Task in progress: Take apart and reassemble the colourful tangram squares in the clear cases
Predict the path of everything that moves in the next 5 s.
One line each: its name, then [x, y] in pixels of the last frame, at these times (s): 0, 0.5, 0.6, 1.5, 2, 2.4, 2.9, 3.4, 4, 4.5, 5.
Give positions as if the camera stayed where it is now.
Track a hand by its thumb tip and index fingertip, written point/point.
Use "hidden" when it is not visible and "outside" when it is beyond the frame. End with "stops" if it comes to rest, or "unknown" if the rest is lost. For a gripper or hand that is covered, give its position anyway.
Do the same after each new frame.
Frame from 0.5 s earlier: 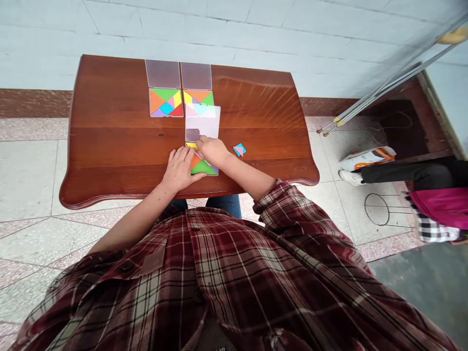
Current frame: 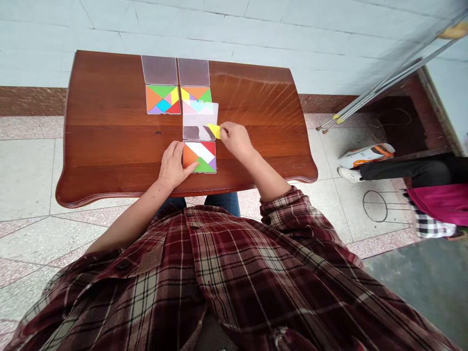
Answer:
yellow parallelogram tangram piece: [214, 131] [239, 143] stops
large green triangle tangram piece: [203, 167] [203, 167] [203, 167] [198, 164] [232, 139] [251, 142] stops
small purple triangle tangram piece: [213, 164] [213, 164] [213, 164] [213, 164] [213, 164] [213, 164] [212, 164] [210, 159] [254, 142] [251, 147] [251, 147]
left hand: [199, 163]/[187, 145] [192, 158]/[185, 146] [192, 158]/[185, 146] [190, 160]/[191, 149] [186, 154]/[184, 145] [186, 153]/[184, 144] [189, 154]/[185, 145] [188, 155]/[186, 148] [187, 155]/[186, 149] stops
right hand: [223, 131]/[218, 135] [246, 142]/[240, 145] [245, 142]/[241, 142] [199, 172]/[201, 157] [232, 138]/[238, 143] [254, 140]/[256, 140] [208, 165]/[210, 157] [210, 160]/[211, 156] [260, 139]/[254, 144] [208, 149]/[211, 143] unknown

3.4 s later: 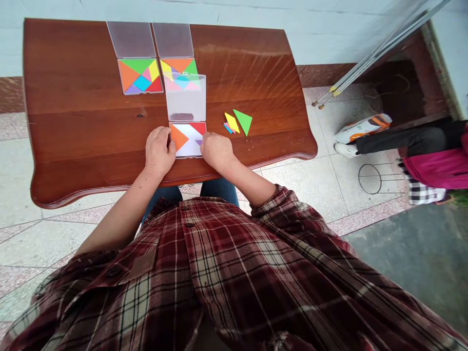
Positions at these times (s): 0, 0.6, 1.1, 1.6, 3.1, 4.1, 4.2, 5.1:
small purple triangle tangram piece: [200, 142] [247, 119] [244, 124] [244, 124] [244, 124] [244, 124] [244, 124] hidden
red triangle tangram piece: [200, 128] [200, 128] [199, 127] hidden hidden [246, 123] stops
left hand: [176, 141]/[173, 133] [174, 140]/[173, 134] [176, 141]/[174, 134] [173, 143]/[174, 135] [182, 149]/[182, 138] [179, 147]/[181, 139] [178, 146]/[181, 138] [183, 148]/[184, 143]
right hand: [201, 144]/[202, 140] [253, 117]/[248, 122] [198, 132]/[200, 126] unknown

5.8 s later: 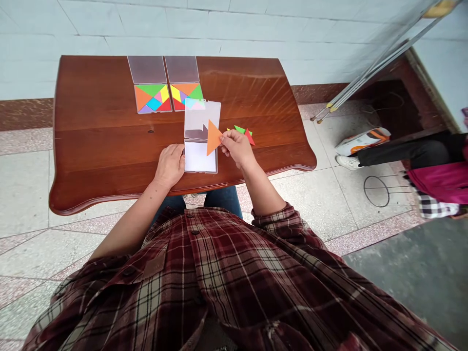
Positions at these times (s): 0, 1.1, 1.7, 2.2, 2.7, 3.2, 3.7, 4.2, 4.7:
large orange triangle tangram piece: [214, 137] [194, 154] [191, 155] [190, 155] [192, 154] [190, 152] [181, 155] [177, 153] [178, 152]
left hand: [183, 157]/[186, 149] [177, 156]/[183, 150] [177, 156]/[183, 149] [177, 157]/[184, 150] [178, 157]/[184, 150] [181, 153]/[179, 144] [180, 153]/[171, 138] [177, 150]/[167, 134] [176, 151]/[167, 135]
right hand: [216, 137]/[222, 141] [199, 150]/[200, 148] [196, 155]/[197, 152] [196, 156]/[197, 152] [197, 154]/[198, 150] [196, 152]/[196, 148] [186, 157]/[186, 152] [245, 132]/[248, 128] [250, 137]/[253, 134]

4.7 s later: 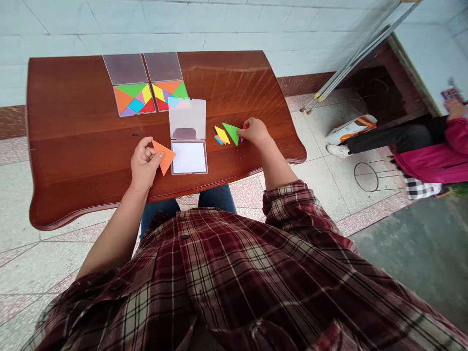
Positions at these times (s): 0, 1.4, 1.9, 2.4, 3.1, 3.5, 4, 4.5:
large green triangle tangram piece: [232, 133] [216, 127] [177, 158] stops
large orange triangle tangram piece: [165, 156] [161, 153] [160, 152] [160, 153] [166, 155] [192, 154] [191, 167] [190, 167]
right hand: [239, 134]/[242, 131] [223, 127]/[226, 130] [184, 156]/[188, 153] [187, 153]/[186, 156] [171, 151]/[174, 151] [192, 146]/[193, 147] [193, 158]/[189, 161] [193, 159]/[189, 159]

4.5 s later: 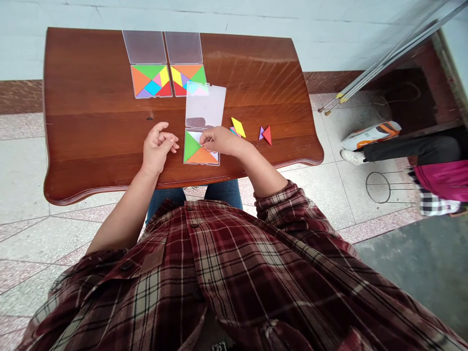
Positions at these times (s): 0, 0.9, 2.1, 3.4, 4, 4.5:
red triangle tangram piece: [267, 135] [267, 135] [267, 129] [209, 137] [214, 137] [214, 137]
right hand: [205, 149]/[201, 148] [209, 151]/[201, 151] [262, 135]/[266, 133] [211, 142]/[208, 136] [229, 134]/[228, 130] [230, 128]/[239, 124]

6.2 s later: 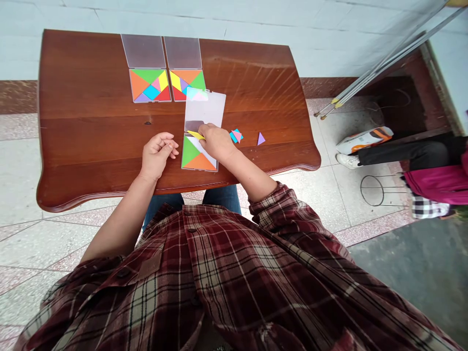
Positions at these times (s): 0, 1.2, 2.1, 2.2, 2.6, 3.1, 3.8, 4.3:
left hand: [175, 142]/[172, 138] [176, 143]/[173, 139] [182, 150]/[178, 143] [181, 150]/[178, 143] stops
right hand: [203, 139]/[199, 136] [217, 136]/[210, 138] [203, 140]/[199, 141] [202, 141]/[198, 141] [236, 131]/[233, 130] [232, 135]/[239, 128] [236, 134]/[238, 133] [229, 139]/[235, 134]

